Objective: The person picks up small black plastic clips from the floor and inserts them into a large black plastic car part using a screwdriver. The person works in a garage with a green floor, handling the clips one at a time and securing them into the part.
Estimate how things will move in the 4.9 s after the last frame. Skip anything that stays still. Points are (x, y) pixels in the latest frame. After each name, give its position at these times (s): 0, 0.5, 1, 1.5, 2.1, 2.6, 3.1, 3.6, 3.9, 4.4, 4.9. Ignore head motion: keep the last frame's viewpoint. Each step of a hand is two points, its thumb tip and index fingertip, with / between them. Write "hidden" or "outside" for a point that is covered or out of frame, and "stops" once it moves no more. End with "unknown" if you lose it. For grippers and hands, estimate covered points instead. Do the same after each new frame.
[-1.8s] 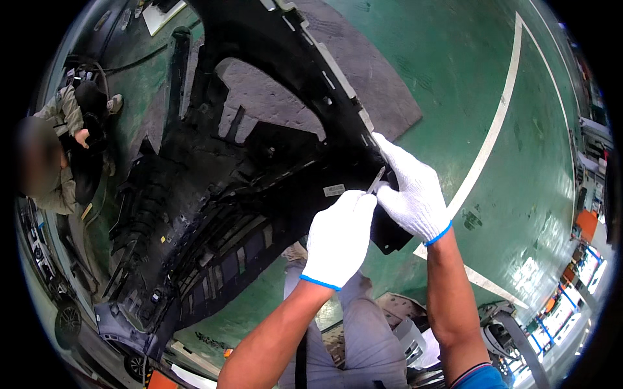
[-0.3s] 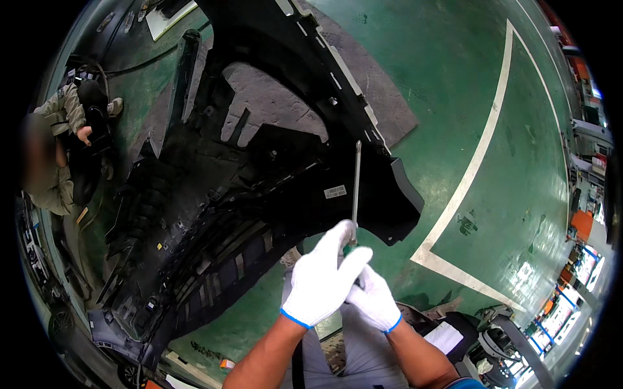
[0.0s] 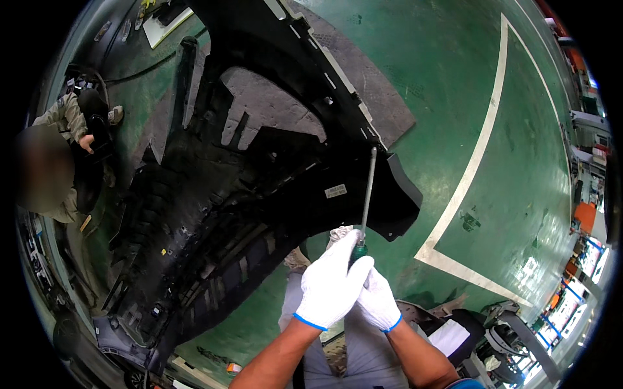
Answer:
green-handled screwdriver: (364, 224) (367, 221) (365, 218) (364, 218) (370, 218) (362, 217) (363, 220) (343, 220) (308, 239) (297, 244) (279, 250)
left hand: (366, 260)/(352, 231) (371, 255)/(354, 227) (360, 250)/(360, 229) (363, 248)/(352, 226) (369, 249)/(364, 229) (364, 250)/(348, 225) (364, 251)/(348, 226) (342, 248)/(329, 227) (315, 261)/(306, 247) (302, 266)/(296, 251) (284, 271)/(279, 256)
right hand: (347, 280)/(347, 261) (348, 276)/(350, 256) (352, 295)/(357, 265) (386, 259)/(383, 245) (465, 148)/(437, 150) (455, 148)/(426, 150) (446, 116)/(416, 130) (385, 153)/(369, 165) (396, 164)/(407, 126) (384, 176)/(392, 141) (388, 174)/(396, 139)

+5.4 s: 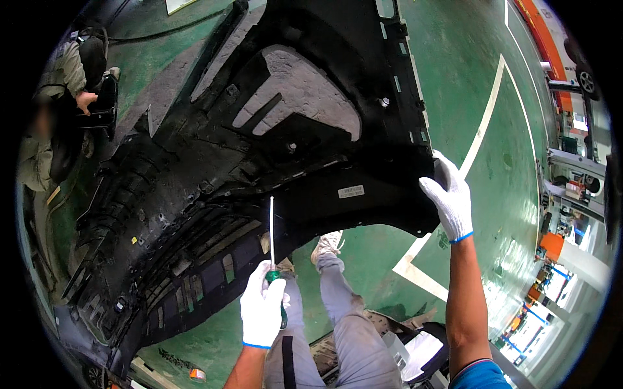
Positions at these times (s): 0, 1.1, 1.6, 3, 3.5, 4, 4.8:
green-handled screwdriver: (273, 259) (311, 331) (280, 342) (158, 353) stops
left hand: (281, 283)/(271, 265) (292, 388)/(286, 381) (344, 386)/(346, 382) outside (205, 376)/(205, 373) (201, 360)/(201, 360) (194, 360)/(192, 359)
right hand: (425, 179)/(437, 155) (333, 344)/(322, 320) (301, 357)/(301, 336) (160, 357)/(155, 349) (161, 351)/(159, 347) (155, 350)/(153, 347) (156, 353)/(154, 350)

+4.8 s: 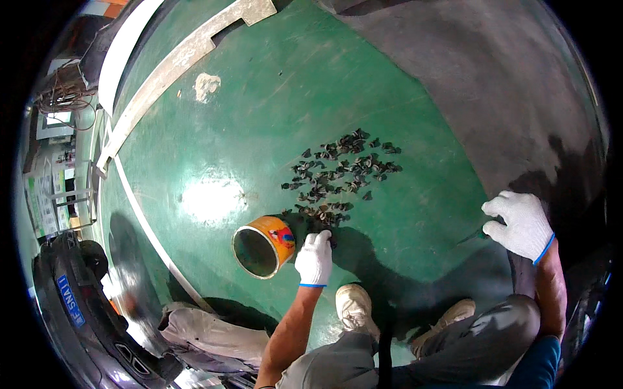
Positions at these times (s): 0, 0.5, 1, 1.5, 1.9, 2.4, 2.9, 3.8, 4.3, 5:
green-handled screwdriver: (484, 231) (487, 237) (487, 239) (490, 246) (458, 259) (457, 262) (453, 260) (428, 251) (431, 252) (414, 272)
small black clip: hidden hidden hidden (334, 239) (362, 247) (368, 249) (371, 250) hidden hidden hidden
left hand: (326, 243)/(327, 234) (322, 260)/(321, 253) (324, 243)/(321, 229) (330, 245)/(330, 231) (355, 251)/(357, 234) (362, 256)/(364, 238) (367, 257)/(368, 243) (415, 243)/(430, 228) (418, 245)/(434, 226) (357, 245)/(358, 230)
right hand: (489, 226)/(490, 212) (497, 230)/(498, 215) (499, 234)/(501, 220) (510, 261)/(516, 239) (509, 267)/(513, 248) (503, 270)/(508, 252) (497, 266)/(502, 250) (436, 270)/(430, 249) (440, 273)/(435, 253) (425, 295)/(429, 279)

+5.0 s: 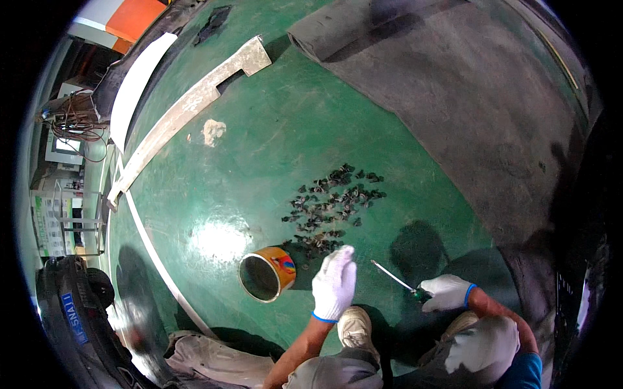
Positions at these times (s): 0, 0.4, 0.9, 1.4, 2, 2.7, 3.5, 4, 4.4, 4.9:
green-handled screwdriver: (410, 289) (414, 284) (421, 284) (424, 281) (372, 220) (370, 211) (439, 239) (412, 274) (410, 273) (408, 254)
small black clip: hidden hidden hidden hidden hidden hidden hidden (338, 252) (341, 241) (345, 224)
left hand: (350, 265)/(349, 251) (331, 265)/(328, 255) (322, 213)/(322, 209) (327, 235)/(324, 233) (376, 309)/(377, 301) (376, 308)/(378, 299) (372, 283)/(375, 270) (325, 250)/(335, 245) (345, 255)/(346, 244) (329, 220)/(338, 212)
right hand: (423, 309)/(426, 294) (425, 306)/(434, 294) (429, 308)/(438, 295) (429, 303)/(438, 291) (391, 236)/(389, 209) (395, 229)/(391, 204) (451, 261)/(447, 252) (443, 296)/(434, 266) (434, 295)/(425, 266) (442, 273)/(423, 260)

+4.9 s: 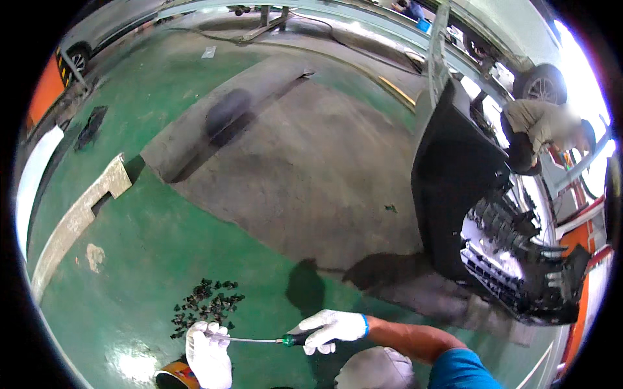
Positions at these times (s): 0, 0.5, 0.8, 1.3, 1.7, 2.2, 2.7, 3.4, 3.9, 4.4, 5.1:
green-handled screwdriver: (273, 340) (285, 342) outside hidden (586, 241) (505, 54) outside (305, 19) (338, 40) (358, 52) (372, 56)
small black clip: (208, 334) (209, 333) (150, 364) hidden hidden hidden hidden hidden hidden hidden hidden
left hand: (194, 334)/(200, 326) (200, 337)/(210, 325) (136, 363)/(153, 356) unknown
right hand: (308, 344)/(290, 340) (310, 345)/(300, 340) outside unknown

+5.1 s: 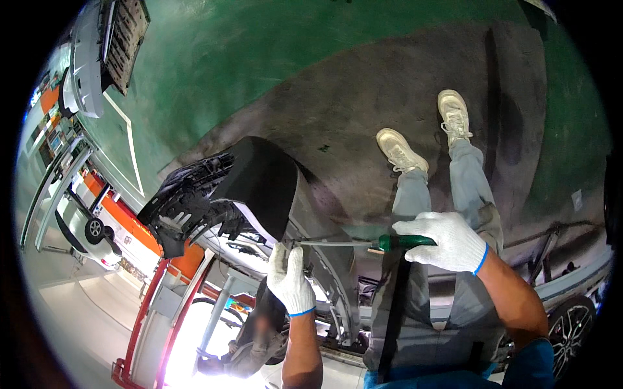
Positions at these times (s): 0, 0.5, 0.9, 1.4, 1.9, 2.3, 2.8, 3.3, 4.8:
green-handled screwdriver: (368, 243) (374, 245) (385, 243) (412, 224) (417, 214) (395, 235) (367, 251) (368, 251) (348, 263)
left hand: (296, 250)/(281, 242) (305, 246)/(291, 236) (314, 238)/(301, 226) (321, 234)/(305, 215) (321, 233)/(303, 212) (317, 237)/(301, 220) (296, 247)/(286, 240) (289, 250)/(276, 238) (313, 235)/(303, 224)
right hand: (409, 257)/(399, 226) (413, 263)/(408, 230) (422, 269)/(416, 238) (446, 261)/(439, 226) (444, 247)/(436, 210) (428, 262)/(421, 224) (410, 267)/(396, 236) (410, 265)/(397, 234) (401, 301)/(367, 260)

